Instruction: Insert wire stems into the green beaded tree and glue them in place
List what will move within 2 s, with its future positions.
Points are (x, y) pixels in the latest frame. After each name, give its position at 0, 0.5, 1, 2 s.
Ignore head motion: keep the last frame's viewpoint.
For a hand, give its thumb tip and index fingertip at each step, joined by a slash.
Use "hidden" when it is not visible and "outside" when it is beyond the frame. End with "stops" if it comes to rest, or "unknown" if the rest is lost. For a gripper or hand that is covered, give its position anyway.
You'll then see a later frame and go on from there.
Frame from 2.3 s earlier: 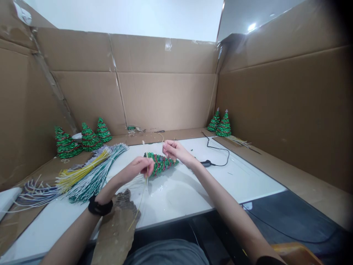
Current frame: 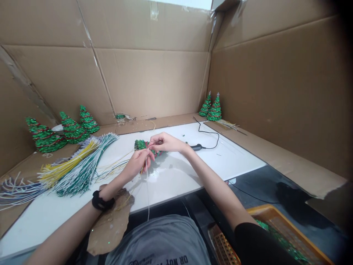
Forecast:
bunch of pale yellow wire stems: (147, 163) (148, 158) (150, 140) (167, 136)
left hand: (150, 151)/(153, 160) (149, 147)/(151, 156) (150, 148)/(149, 157) (157, 156)/(156, 166)
right hand: (150, 149)/(151, 151) (146, 145)/(145, 148) (152, 129)/(148, 128) (177, 117)/(174, 112)

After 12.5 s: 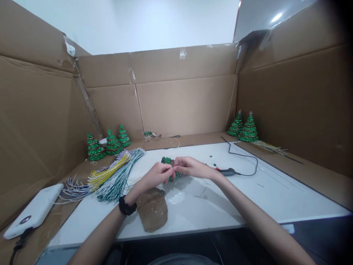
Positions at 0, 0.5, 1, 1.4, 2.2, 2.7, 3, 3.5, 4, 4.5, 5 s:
bunch of pale yellow wire stems: (178, 163) (196, 147) (189, 156) (192, 154) (189, 158) (190, 157) (194, 156) (208, 185) (208, 185) (196, 156) (194, 155)
left hand: (174, 170)/(173, 180) (169, 167)/(163, 173) (165, 160)/(162, 167) (159, 156)/(156, 164) (158, 157)/(159, 161) (159, 162)/(160, 160) (160, 172)/(160, 169) (165, 173)/(160, 169) (164, 173)/(162, 172) stops
right hand: (174, 169)/(177, 174) (188, 149)/(190, 153) (183, 160)/(183, 164) (184, 156)/(186, 160) (185, 162)/(186, 166) (187, 157)/(188, 161) (190, 158)/(191, 159) (188, 160)/(191, 162) (190, 156)/(192, 159) (189, 153)/(191, 158) (188, 153)/(191, 157)

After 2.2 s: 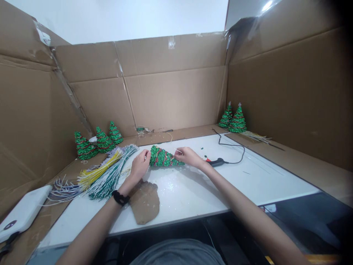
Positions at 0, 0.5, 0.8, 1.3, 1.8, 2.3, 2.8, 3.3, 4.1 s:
bunch of pale yellow wire stems: (180, 152) (181, 150) (185, 149) (199, 176) (199, 175) (187, 149) (185, 148) (184, 150) (181, 153)
left hand: (149, 153)/(151, 156) (151, 157)/(152, 155) (152, 167)/(152, 164) (157, 168)/(152, 164) (156, 168)/(154, 166) (154, 167)/(156, 163) (154, 168)/(155, 163) (153, 165)/(153, 160) (156, 160)/(154, 156)
right hand: (176, 156)/(177, 159) (178, 150)/(179, 154) (182, 151)/(183, 152) (180, 153)/(183, 155) (181, 149)/(183, 152) (180, 146)/(182, 151) (179, 146)/(182, 150) (179, 150)/(180, 153) (177, 157)/(177, 159)

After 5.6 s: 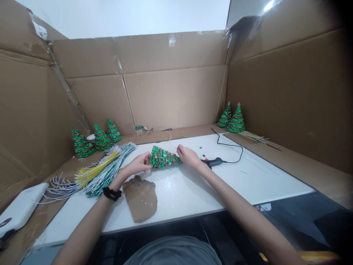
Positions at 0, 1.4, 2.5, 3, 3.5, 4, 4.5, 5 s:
bunch of pale yellow wire stems: hidden (188, 163) (186, 162) (184, 158) (184, 156) (185, 155) stops
left hand: (153, 167)/(149, 162) (146, 164)/(146, 165) (150, 156)/(143, 161) (152, 163)/(147, 163) (153, 167)/(151, 165) (155, 168)/(152, 165) (157, 168)/(155, 162) (160, 170)/(157, 164)
right hand: (178, 151)/(178, 153) (180, 141)/(181, 146) (181, 140)/(181, 144) (183, 138)/(182, 142) (186, 137)/(185, 142) (189, 136)/(190, 140) (191, 138)/(192, 141) (192, 136)/(193, 140)

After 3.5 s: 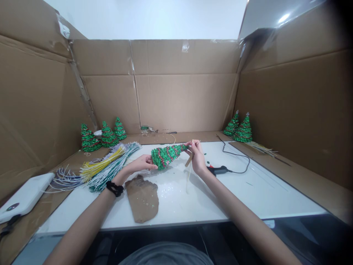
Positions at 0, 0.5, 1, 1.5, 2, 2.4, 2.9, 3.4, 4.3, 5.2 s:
left hand: (157, 168)/(155, 166) (159, 169)/(155, 166) (161, 169)/(159, 163) (163, 172)/(160, 166) (163, 172)/(163, 165) (161, 164)/(160, 159) (153, 151)/(150, 159) (157, 156)/(155, 153) (158, 167)/(156, 165) (161, 173)/(155, 171)
right hand: (192, 142)/(191, 146) (196, 140)/(196, 145) (197, 143)/(199, 146) (199, 141)/(200, 145) (199, 140)/(199, 144) (196, 140)/(196, 144) (196, 140)/(196, 144) (200, 141)/(201, 144) stops

